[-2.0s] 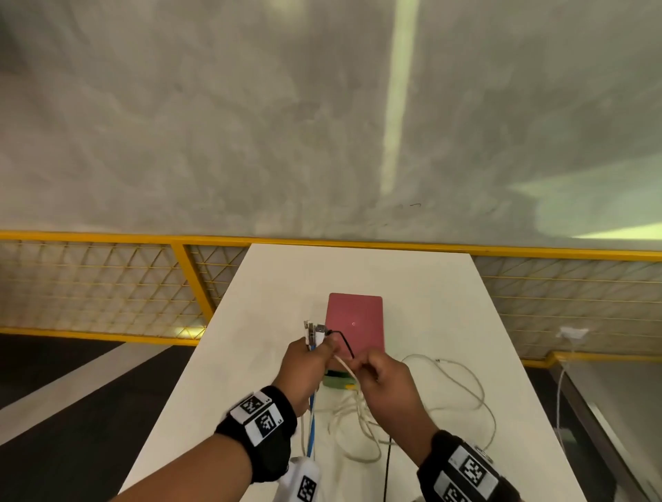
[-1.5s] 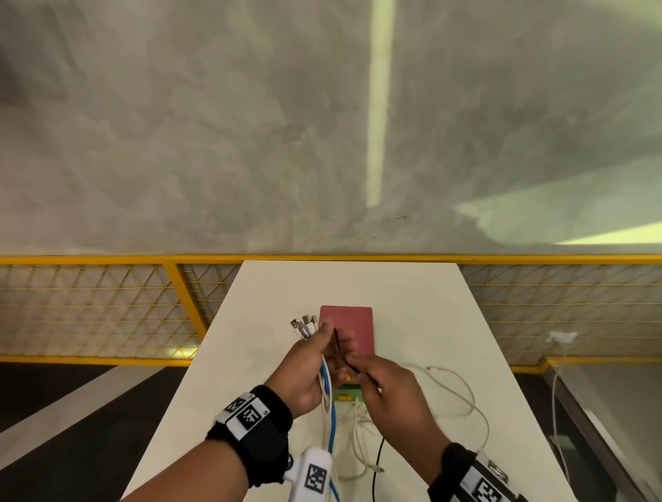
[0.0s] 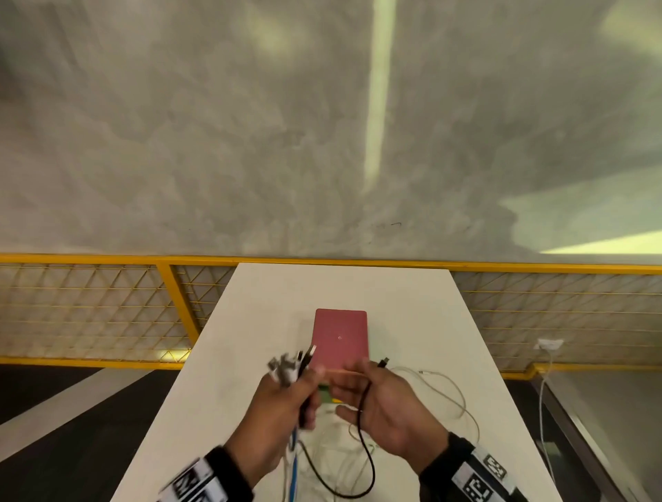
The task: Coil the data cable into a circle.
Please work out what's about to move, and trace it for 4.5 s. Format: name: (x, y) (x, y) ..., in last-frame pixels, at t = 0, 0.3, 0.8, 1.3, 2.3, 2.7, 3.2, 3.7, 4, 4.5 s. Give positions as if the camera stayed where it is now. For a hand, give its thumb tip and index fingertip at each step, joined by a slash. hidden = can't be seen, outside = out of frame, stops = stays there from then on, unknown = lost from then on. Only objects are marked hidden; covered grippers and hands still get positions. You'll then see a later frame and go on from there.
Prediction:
bunch of white, blue and black data cables: (296, 409) (327, 400) (301, 439) outside (302, 401) (324, 388) (324, 403) (270, 487) (198, 472) (335, 401)
left hand: (325, 370)/(317, 396) (351, 357)/(358, 360) (334, 413)/(343, 408) outside/(334, 487) (321, 345)/(337, 361) (340, 336)/(355, 352) (331, 347)/(345, 372) (289, 467)/(276, 489) (233, 479)/(208, 496) (363, 393)/(369, 376)
right hand: (361, 360)/(344, 367) (355, 341)/(311, 354) (341, 355)/(306, 377) (400, 387)/(398, 391) (349, 371)/(349, 374) (337, 387)/(332, 385) (344, 380)/(342, 402) (410, 332)/(405, 328) (423, 336)/(419, 335) (351, 349)/(326, 354)

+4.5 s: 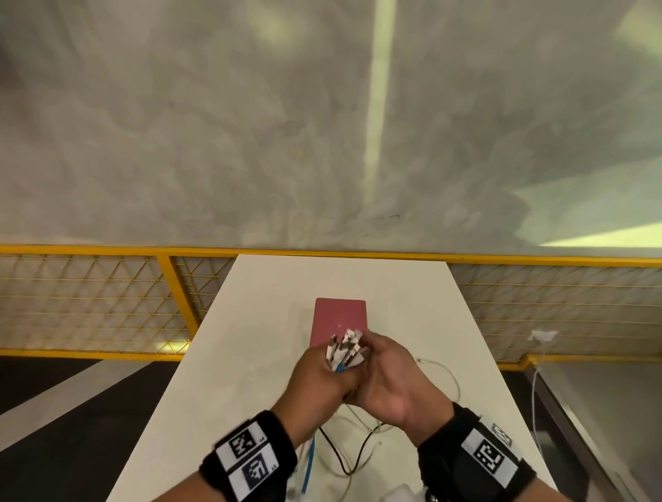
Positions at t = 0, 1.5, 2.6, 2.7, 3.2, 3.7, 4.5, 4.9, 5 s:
bunch of white, blue and black data cables: (337, 381) (280, 384) (274, 310) (264, 312) (268, 327) (255, 338) (288, 304) (259, 282) (240, 268)
left hand: (364, 373)/(370, 356) (314, 317)/(327, 336) (282, 227)/(317, 277) (272, 215)/(340, 237) (307, 267)/(291, 325) (269, 244)/(351, 278) (269, 243)/(311, 251) (259, 237)/(269, 208) (233, 215)/(242, 186)
right hand: (352, 332)/(329, 337) (307, 443)/(293, 367) (259, 384)/(265, 380) (249, 400)/(254, 398) (251, 417)/(260, 416) (300, 402)/(302, 405) (286, 331)/(276, 320) (303, 389)/(290, 353) (307, 415)/(296, 393)

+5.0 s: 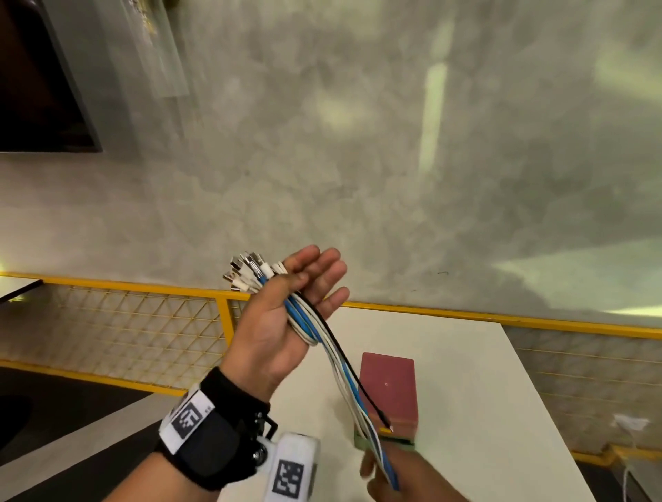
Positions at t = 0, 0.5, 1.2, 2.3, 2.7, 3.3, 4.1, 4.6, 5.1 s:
bunch of white, blue and black data cables: (308, 323) (327, 356) (347, 429) (341, 362) (334, 364) (284, 327) (324, 369) (339, 389) (316, 349)
left hand: (308, 278)/(319, 255) (346, 320)/(362, 310) (393, 416)/(406, 460) (378, 367)/(369, 319) (350, 332)/(362, 323) (285, 278)/(306, 274) (328, 314)/(363, 329) (366, 406)/(371, 393) (314, 303)/(338, 302)
right hand: (362, 477)/(349, 452) (389, 486)/(389, 380) (372, 442)/(370, 456) (347, 391)/(339, 320) (346, 448)/(349, 409) (408, 491)/(405, 391) (347, 481)/(344, 480) (363, 386)/(368, 385) (329, 385)/(314, 349)

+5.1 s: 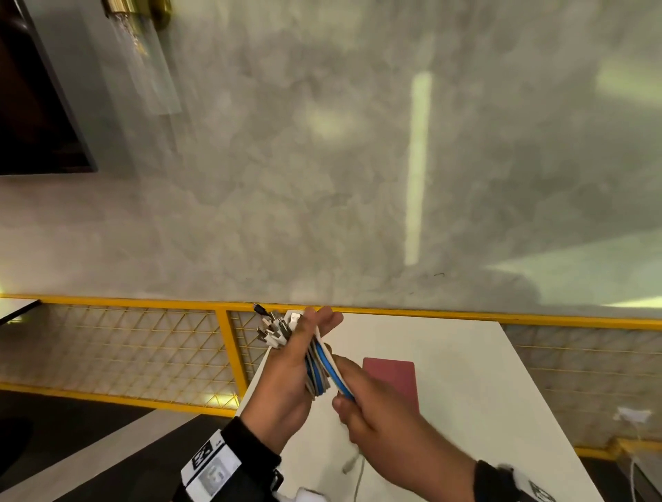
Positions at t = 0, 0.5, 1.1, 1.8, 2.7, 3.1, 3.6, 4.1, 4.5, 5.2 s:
bunch of white, blue and black data cables: (313, 358) (296, 331) (365, 405) (364, 413) (387, 401) (391, 405) (391, 383) (387, 392) (385, 407) (324, 344)
left hand: (310, 313)/(334, 310) (325, 330)/(327, 327) (402, 435)/(402, 428) (367, 423)/(380, 420) (377, 392)/(371, 336) (394, 391)/(353, 303) (390, 377)/(400, 346) (390, 372)/(399, 353) (391, 383)/(400, 366) (319, 327)/(321, 315)
right hand: (328, 393)/(312, 358) (376, 359)/(365, 368) (367, 403)/(357, 410) (363, 391)/(362, 344) (372, 386)/(370, 347) (377, 390)/(370, 354) (383, 372)/(376, 339) (375, 350)/(369, 358) (370, 348)/(371, 322) (412, 374)/(396, 409)

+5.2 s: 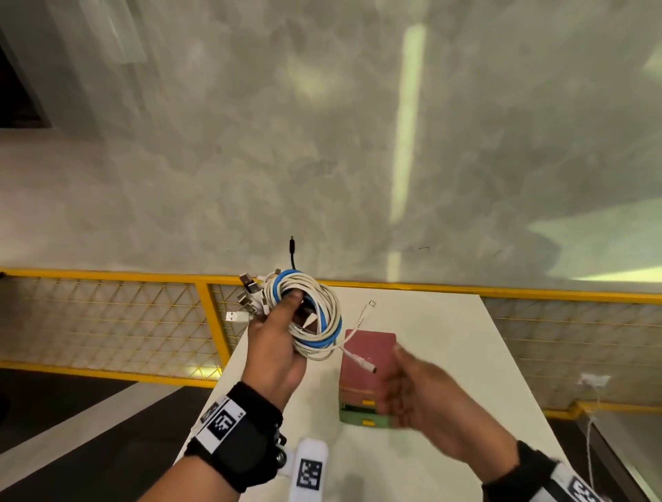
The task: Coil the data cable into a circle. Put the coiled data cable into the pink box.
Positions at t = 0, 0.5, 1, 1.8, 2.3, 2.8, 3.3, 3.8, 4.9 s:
bunch of white, blue and black data cables: (303, 314) (343, 356) (355, 414) (363, 466) (317, 422) (306, 426) (331, 437) (366, 427) (375, 433)
pink box drawer with yellow handle: (365, 401) (365, 401) (365, 401) (365, 401) (365, 401) (362, 393) (377, 384) stops
left hand: (298, 297)/(300, 284) (339, 337)/(343, 325) (372, 396)/(386, 385) (372, 437)/(376, 435) (319, 402)/(325, 400) (307, 404)/(313, 400) (334, 414)/(340, 416) (376, 411)/(376, 417) (379, 396)/(364, 415)
right hand: (393, 344)/(376, 378) (372, 336)/(348, 336) (363, 370)/(350, 366) (362, 399)/(343, 427) (372, 415)/(367, 422) (365, 410)/(364, 411) (363, 460)/(354, 468) (382, 426)/(380, 411) (374, 442)/(381, 418)

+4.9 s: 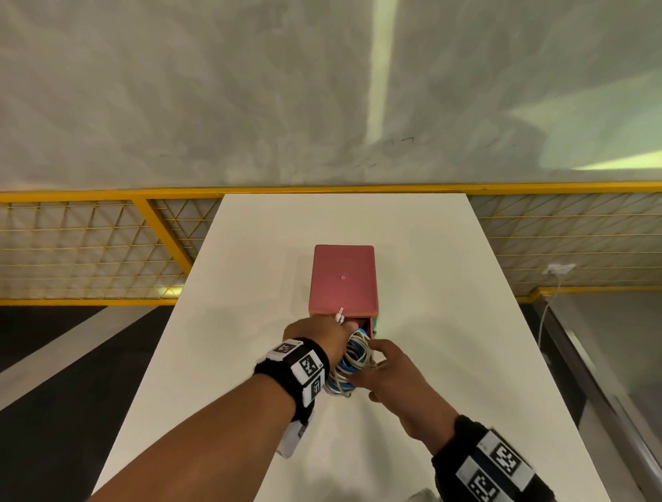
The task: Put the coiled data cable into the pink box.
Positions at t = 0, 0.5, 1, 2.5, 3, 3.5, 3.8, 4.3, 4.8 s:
bunch of white, blue and black data cables: (350, 360) (344, 355) (343, 350) (342, 342) (343, 336) (344, 328) stops
pink box drawer with yellow handle: (363, 330) (363, 330) (363, 330) (339, 352) (337, 345) (338, 333) (341, 327) (344, 325) (353, 323)
left hand: (354, 319)/(338, 339) (320, 331)/(325, 337) (338, 352)/(349, 336) (333, 372)/(339, 334) (338, 363)/(339, 332) (321, 355)/(345, 339) (322, 347)/(344, 339) (337, 349)/(347, 325) (343, 349)/(359, 318)
right hand: (348, 375)/(357, 347) (349, 368)/(353, 343) (339, 361)/(341, 349) (357, 355)/(352, 339) (355, 347)/(355, 336) (356, 354)/(360, 325) (361, 349)/(360, 322) (368, 342)/(365, 310) (359, 342)/(371, 305)

